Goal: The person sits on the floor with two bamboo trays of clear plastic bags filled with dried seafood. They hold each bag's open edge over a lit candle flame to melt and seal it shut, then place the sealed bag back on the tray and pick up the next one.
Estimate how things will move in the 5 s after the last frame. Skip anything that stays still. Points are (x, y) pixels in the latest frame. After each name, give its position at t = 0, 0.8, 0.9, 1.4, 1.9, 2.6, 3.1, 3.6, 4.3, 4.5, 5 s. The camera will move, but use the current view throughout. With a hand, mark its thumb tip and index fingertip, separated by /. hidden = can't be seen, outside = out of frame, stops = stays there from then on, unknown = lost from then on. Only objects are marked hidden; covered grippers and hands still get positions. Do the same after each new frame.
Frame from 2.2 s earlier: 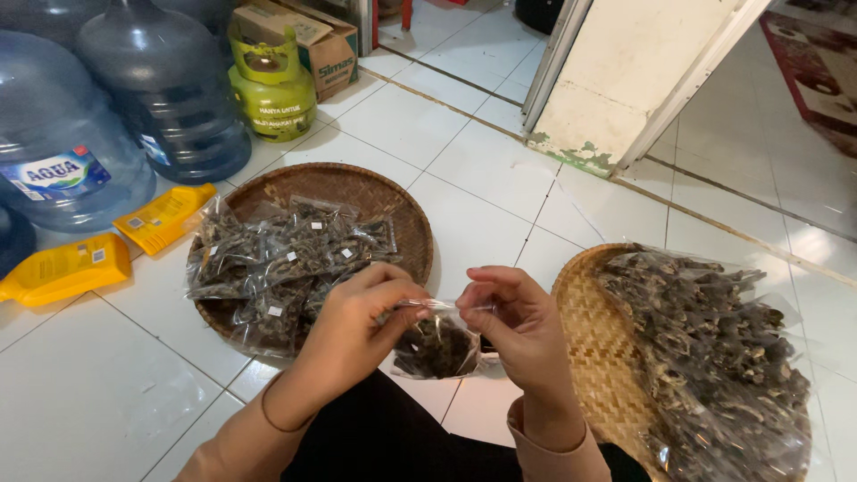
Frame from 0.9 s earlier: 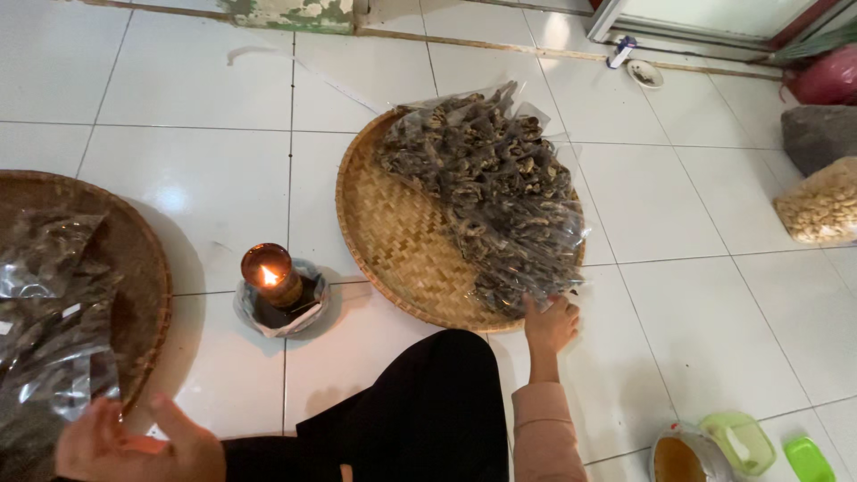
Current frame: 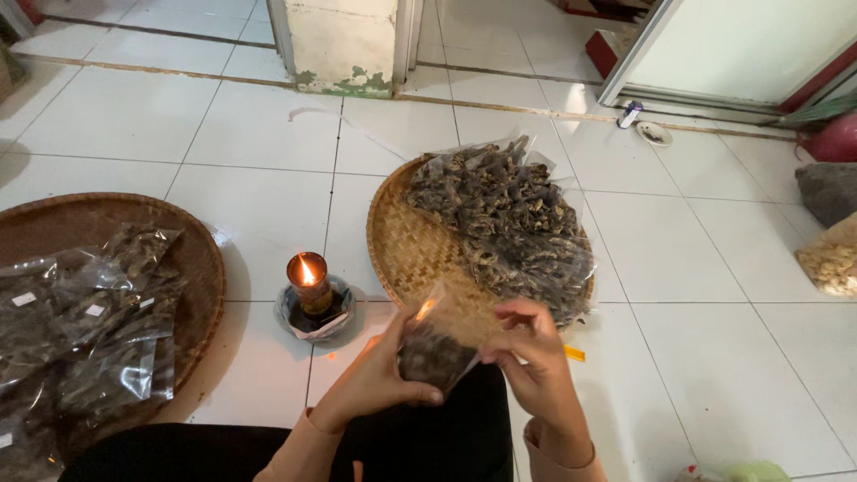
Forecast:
clear plastic bag of dried seafood: (438, 348) (411, 335) (407, 336) (397, 358) (385, 371) (374, 350) (401, 367) (401, 372) (411, 363) (416, 356) (461, 349)
left hand: (438, 399)/(422, 305) (373, 310)/(383, 301) (366, 308)/(378, 301) (351, 324)/(363, 311) (356, 349)/(357, 327) (335, 350)/(331, 335) (380, 358)/(385, 345) (379, 354)/(380, 345) (385, 350)/(377, 347) (372, 356)/(354, 360) (423, 378)/(404, 307)
right hand: (486, 349)/(487, 345) (453, 303)/(443, 298) (455, 298)/(444, 294) (444, 304)/(433, 297) (442, 320)/(434, 308) (433, 313)/(419, 307) (417, 338)/(408, 328) (412, 336)/(401, 331) (430, 319)/(430, 311) (450, 316)/(448, 313) (483, 314)/(490, 313)

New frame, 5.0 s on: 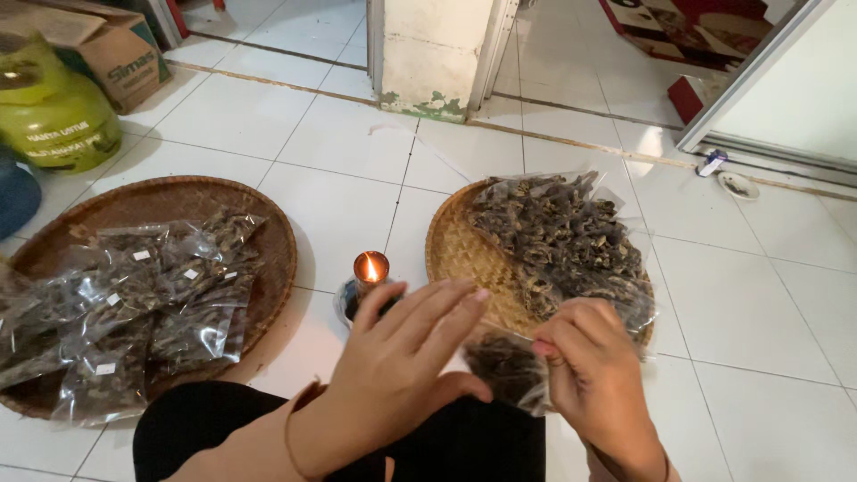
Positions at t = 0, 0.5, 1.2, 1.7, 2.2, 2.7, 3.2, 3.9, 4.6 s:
clear plastic bag of dried seafood: (509, 368) (446, 391) (435, 381) (431, 407) (407, 397) (391, 375) (387, 380) (391, 377) (398, 368)
left hand: (472, 385)/(465, 312) (440, 366)/(430, 360) (427, 382)/(418, 364) (416, 360)/(414, 357) (385, 335)/(385, 335) (370, 328)/(372, 331) (366, 333)/(367, 338) (368, 328)/(370, 332) (376, 318)/(378, 324)
right hand: (537, 336)/(544, 336) (472, 358)/(467, 339) (454, 361)/(446, 349) (444, 340)/(441, 343) (412, 329)/(404, 333) (403, 319)/(397, 323) (399, 322)/(393, 326) (402, 320)/(397, 323) (413, 313)/(407, 317)

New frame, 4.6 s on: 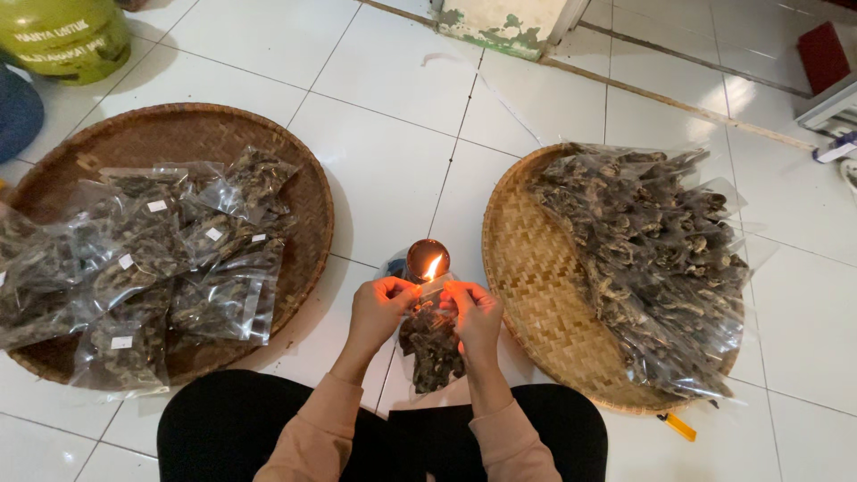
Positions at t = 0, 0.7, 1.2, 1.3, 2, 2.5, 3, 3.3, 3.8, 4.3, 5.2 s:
clear plastic bag of dried seafood: (433, 343) (422, 345) (419, 343) (418, 342) (427, 335) (433, 333) (437, 330) (439, 330) (445, 328) (450, 325) (460, 322)
left hand: (415, 288)/(416, 294) (394, 297)/(395, 302) (389, 295)/(387, 297) (387, 295)/(385, 298) (394, 288)/(392, 294) (397, 291)/(395, 292) (399, 291)/(399, 293) (400, 290)/(400, 294) (406, 286)/(406, 289) (411, 285)/(413, 286) (416, 285)/(417, 285)
right hand: (454, 284)/(447, 287) (437, 284)/(430, 288) (435, 281)/(428, 285) (433, 280)/(426, 284) (444, 273)/(439, 276) (453, 272)/(449, 274) (459, 270)/(455, 271) (462, 270)/(457, 273) (469, 268)/(465, 273) (476, 267)/(473, 269) (489, 265)/(486, 270)

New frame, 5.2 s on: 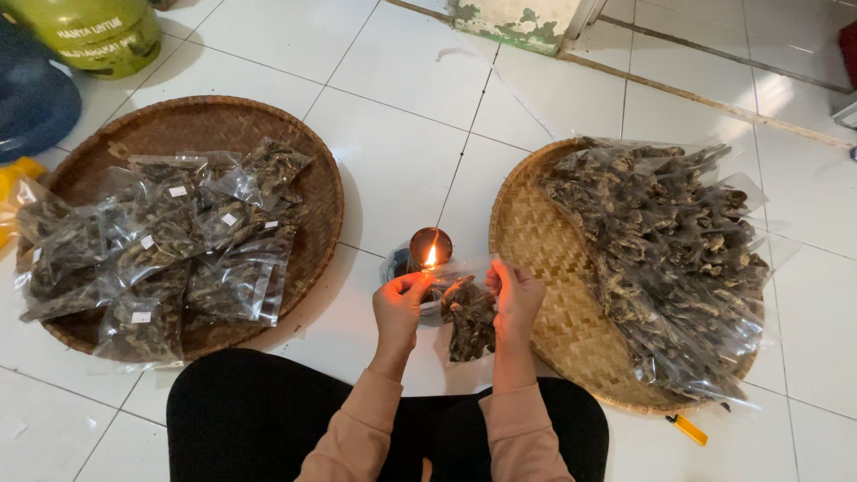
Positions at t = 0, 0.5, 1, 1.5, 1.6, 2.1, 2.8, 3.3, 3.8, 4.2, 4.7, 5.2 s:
clear plastic bag of dried seafood: (469, 316) (473, 315) (477, 315) (473, 315) (470, 314) (456, 316) (427, 326) (424, 326) (444, 319) (454, 316) (466, 316) (468, 315)
left hand: (426, 278)/(427, 278) (431, 276)/(429, 276) (433, 275)/(431, 276) (428, 275)/(429, 275) (424, 277)/(425, 276) (410, 281)/(408, 278) (372, 296)/(372, 294) (368, 299)/(368, 297) (394, 283)/(394, 282) (410, 277)/(410, 276) (424, 272)/(427, 275) (427, 272)/(430, 272)
right hand: (499, 261)/(497, 266) (505, 261)/(502, 265) (511, 262)/(507, 268) (506, 262)/(503, 265) (503, 261)/(499, 265) (486, 263)/(483, 265) (449, 268)/(443, 271) (445, 270)/(439, 271) (470, 262)/(466, 264) (484, 260)/(481, 264) (498, 259)/(494, 263) (503, 260)/(498, 264)

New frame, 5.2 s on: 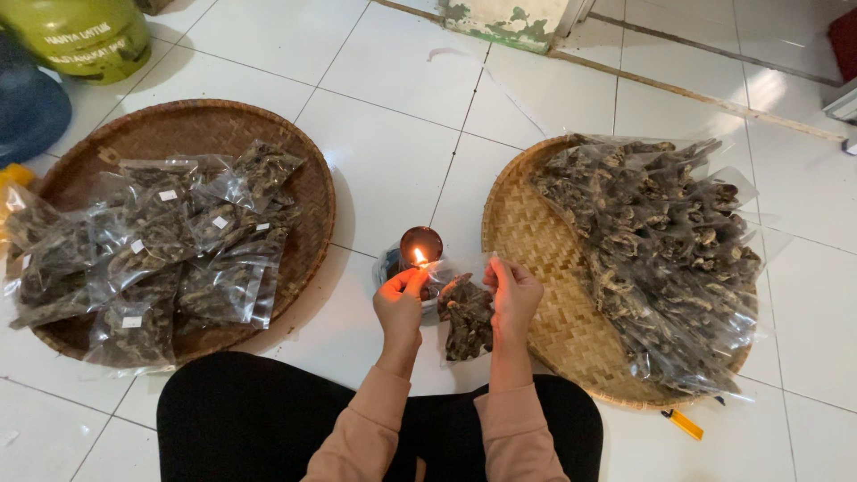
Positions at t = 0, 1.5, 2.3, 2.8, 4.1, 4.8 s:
clear plastic bag of dried seafood: (463, 315) (380, 326) (411, 352) (423, 367) (463, 390) (446, 411)
left hand: (422, 272)/(424, 272) (333, 315)/(328, 313) (377, 339)/(364, 336) (412, 350)/(412, 341) (430, 381)/(417, 361) (436, 394)/(433, 394)
right hand: (497, 259)/(493, 263) (430, 307)/(426, 295) (383, 408)/(468, 293) (424, 359)/(440, 335) (519, 364)/(528, 366) (457, 415)/(466, 406)

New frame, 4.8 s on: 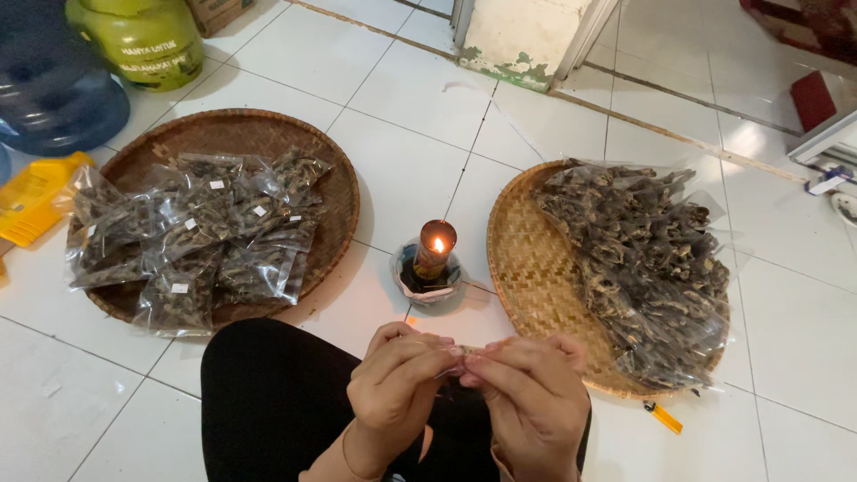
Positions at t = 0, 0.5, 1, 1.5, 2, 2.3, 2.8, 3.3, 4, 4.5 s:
clear plastic bag of dried seafood: (459, 367) (469, 373) (449, 354) (467, 342) (471, 339) (467, 337) (459, 338) (468, 334) (458, 335) (477, 378)
left hand: (450, 356)/(449, 352) (458, 397)/(448, 394) (437, 309)/(438, 306) (430, 294)/(432, 295) (432, 294)/(436, 295) (430, 292)/(434, 294) (419, 295)/(423, 297) (429, 290)/(433, 292) (418, 289)/(422, 291) (434, 355)/(431, 357)
right hand: (468, 371)/(477, 359) (490, 396)/(504, 384) (477, 313)/(471, 306) (474, 283)/(469, 283) (478, 279)/(476, 279) (475, 279)/(473, 278) (465, 279)/(464, 277) (475, 274)/(474, 273) (466, 273)/(464, 272) (516, 362)/(524, 353)

